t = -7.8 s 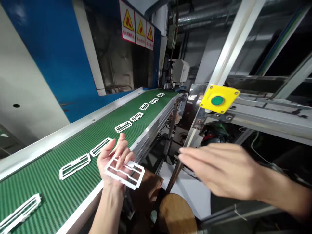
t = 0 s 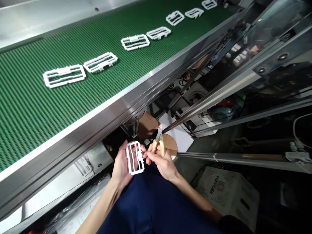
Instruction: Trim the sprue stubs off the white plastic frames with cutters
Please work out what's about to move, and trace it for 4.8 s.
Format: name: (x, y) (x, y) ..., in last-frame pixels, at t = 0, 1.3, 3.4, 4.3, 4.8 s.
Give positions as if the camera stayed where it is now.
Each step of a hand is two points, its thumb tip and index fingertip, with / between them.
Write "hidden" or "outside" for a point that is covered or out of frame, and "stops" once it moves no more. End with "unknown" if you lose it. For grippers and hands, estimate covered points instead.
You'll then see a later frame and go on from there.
cutters with cream handles: (159, 140) (157, 139) (157, 160) (162, 147) (162, 136)
white plastic frame: (135, 157) (144, 155) hidden (146, 172) (142, 155)
left hand: (130, 143)/(141, 147) (135, 144)/(143, 140) unknown
right hand: (148, 153)/(148, 152) (150, 149)/(154, 150) (165, 161)/(162, 154) (167, 147)/(172, 146) (166, 139)/(165, 134)

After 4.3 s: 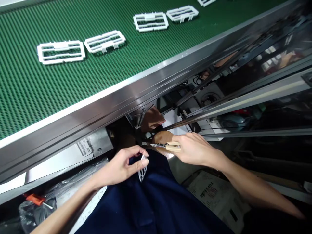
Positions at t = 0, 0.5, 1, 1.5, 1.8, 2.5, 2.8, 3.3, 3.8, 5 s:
cutters with cream handles: (165, 146) (167, 135) (166, 137) (168, 137) (164, 133) (169, 130) (169, 132) (165, 136) (165, 134) (189, 112)
white plastic frame: (143, 168) (143, 148) (144, 149) (144, 152) (151, 145) (151, 143) (150, 144) (125, 144) (11, 38) (99, 151)
white plastic frame: (61, 52) (61, 52) (61, 52) (61, 52) (61, 52) (61, 52) (61, 52) (61, 52) (34, 46) (136, 161)
left hand: (147, 161)/(148, 159) (137, 131)/(153, 133) (144, 131)/(160, 139) (145, 133)/(160, 141) (146, 128)/(153, 130) (144, 130)/(155, 130) (147, 134)/(151, 134) (125, 129)/(133, 121) (39, 56)/(37, 54) (119, 166)/(125, 146)
right hand: (170, 148)/(174, 148) (170, 139)/(170, 134) (171, 141)/(170, 133) (173, 138)/(174, 138) (157, 143)/(162, 141) (158, 143)/(163, 141) (157, 143)/(162, 141) (153, 140)/(155, 139) (157, 141)/(158, 143) (177, 126)/(173, 130)

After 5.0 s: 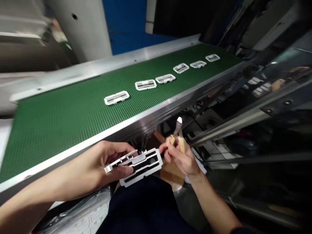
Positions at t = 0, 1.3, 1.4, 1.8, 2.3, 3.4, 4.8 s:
cutters with cream handles: (177, 136) (165, 146) (164, 148) (169, 149) (167, 153) (164, 181) (167, 176)
white plastic frame: (121, 161) (138, 160) (137, 160) (130, 166) (132, 162) (143, 177) (149, 173)
white plastic frame: (141, 167) (151, 169) (150, 169) (153, 163) (151, 167) (150, 190) (154, 187)
left hand: (132, 170)/(135, 160) (148, 166)/(151, 161) (147, 164)/(150, 160) (142, 161)/(142, 165) (141, 161)/(136, 169) (151, 175)/(149, 182) (155, 173)/(153, 180)
right hand: (169, 147)/(168, 150) (161, 154)/(163, 157) (158, 162)/(162, 157) (161, 159)/(166, 157) (159, 163)/(163, 160) (170, 183)/(167, 176) (179, 175)/(176, 171)

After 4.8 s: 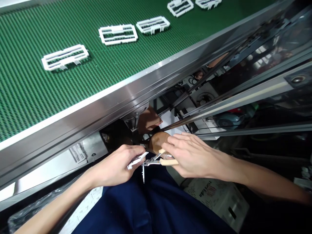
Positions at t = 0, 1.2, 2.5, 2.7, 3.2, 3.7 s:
cutters with cream handles: (159, 159) (175, 126) (169, 125) (166, 124) (168, 125) (166, 131)
white plastic frame: (137, 160) hidden (137, 144) (137, 137) (134, 140) (139, 142)
white plastic frame: (143, 172) hidden (140, 143) (142, 136) (153, 130) (154, 131)
right hand: (172, 158)/(169, 154) (177, 137)/(176, 130) (170, 129)/(175, 133) (156, 133)/(161, 132) (158, 134)/(164, 132) (161, 135)/(162, 132)

